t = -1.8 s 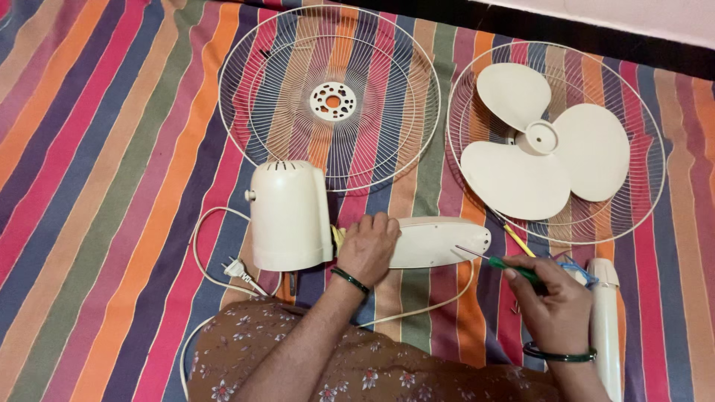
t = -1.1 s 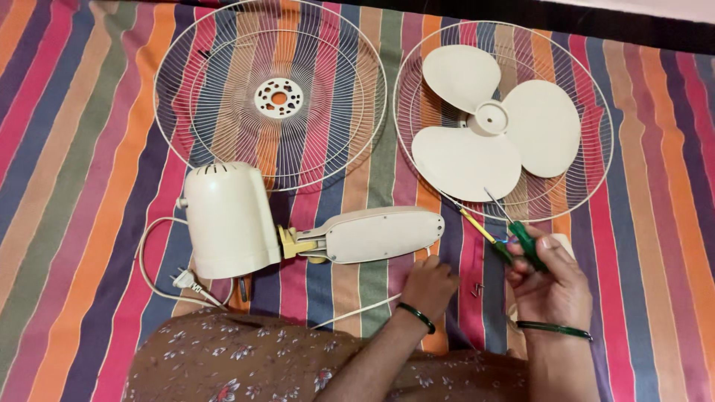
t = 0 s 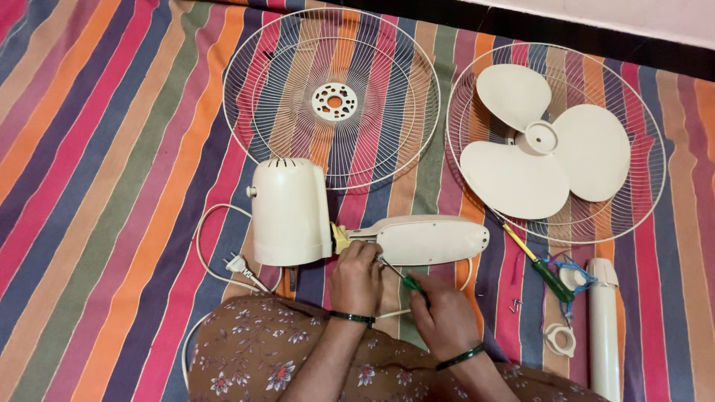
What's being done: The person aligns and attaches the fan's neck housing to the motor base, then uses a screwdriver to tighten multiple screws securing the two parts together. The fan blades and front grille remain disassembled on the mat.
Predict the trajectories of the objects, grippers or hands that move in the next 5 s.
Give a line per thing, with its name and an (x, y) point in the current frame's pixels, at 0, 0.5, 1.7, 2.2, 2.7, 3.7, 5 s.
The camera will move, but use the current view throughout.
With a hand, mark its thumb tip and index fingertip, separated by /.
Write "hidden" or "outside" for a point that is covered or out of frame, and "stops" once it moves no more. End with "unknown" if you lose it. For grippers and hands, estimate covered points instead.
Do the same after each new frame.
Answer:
green-handled screwdriver: (408, 281) (399, 280) (394, 281) (401, 288) (387, 272) (466, 226) (402, 280)
right hand: (416, 292)/(412, 274) (406, 297)/(402, 271) (398, 303)/(392, 283) (403, 293)/(397, 277) (397, 299)/(396, 276) (469, 241)/(466, 211) (401, 286)/(396, 271)

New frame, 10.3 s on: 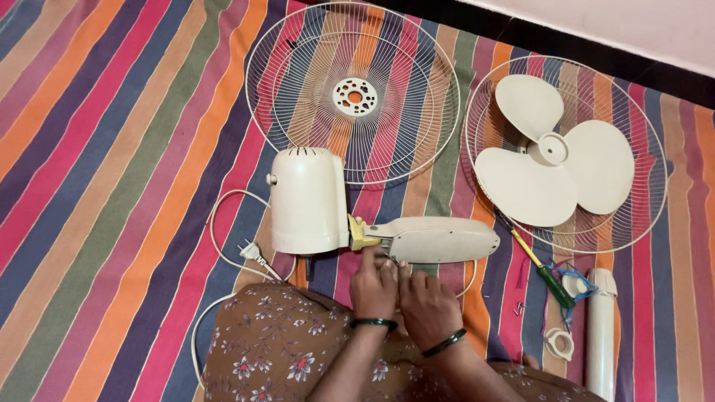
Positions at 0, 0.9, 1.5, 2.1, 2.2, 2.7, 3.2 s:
green-handled screwdriver: (409, 276) (412, 288) (412, 286) (411, 288) (405, 289) (405, 297) (384, 283)
left hand: (385, 265)/(383, 255) (384, 251)/(381, 247) (396, 246)/(394, 222) (397, 248)/(398, 221) stops
right hand: (412, 292)/(408, 262) (418, 294)/(407, 281) (411, 290)/(405, 274) (412, 286)/(407, 277) (411, 283)/(403, 283) (411, 280)/(412, 274) (402, 260)/(401, 265)

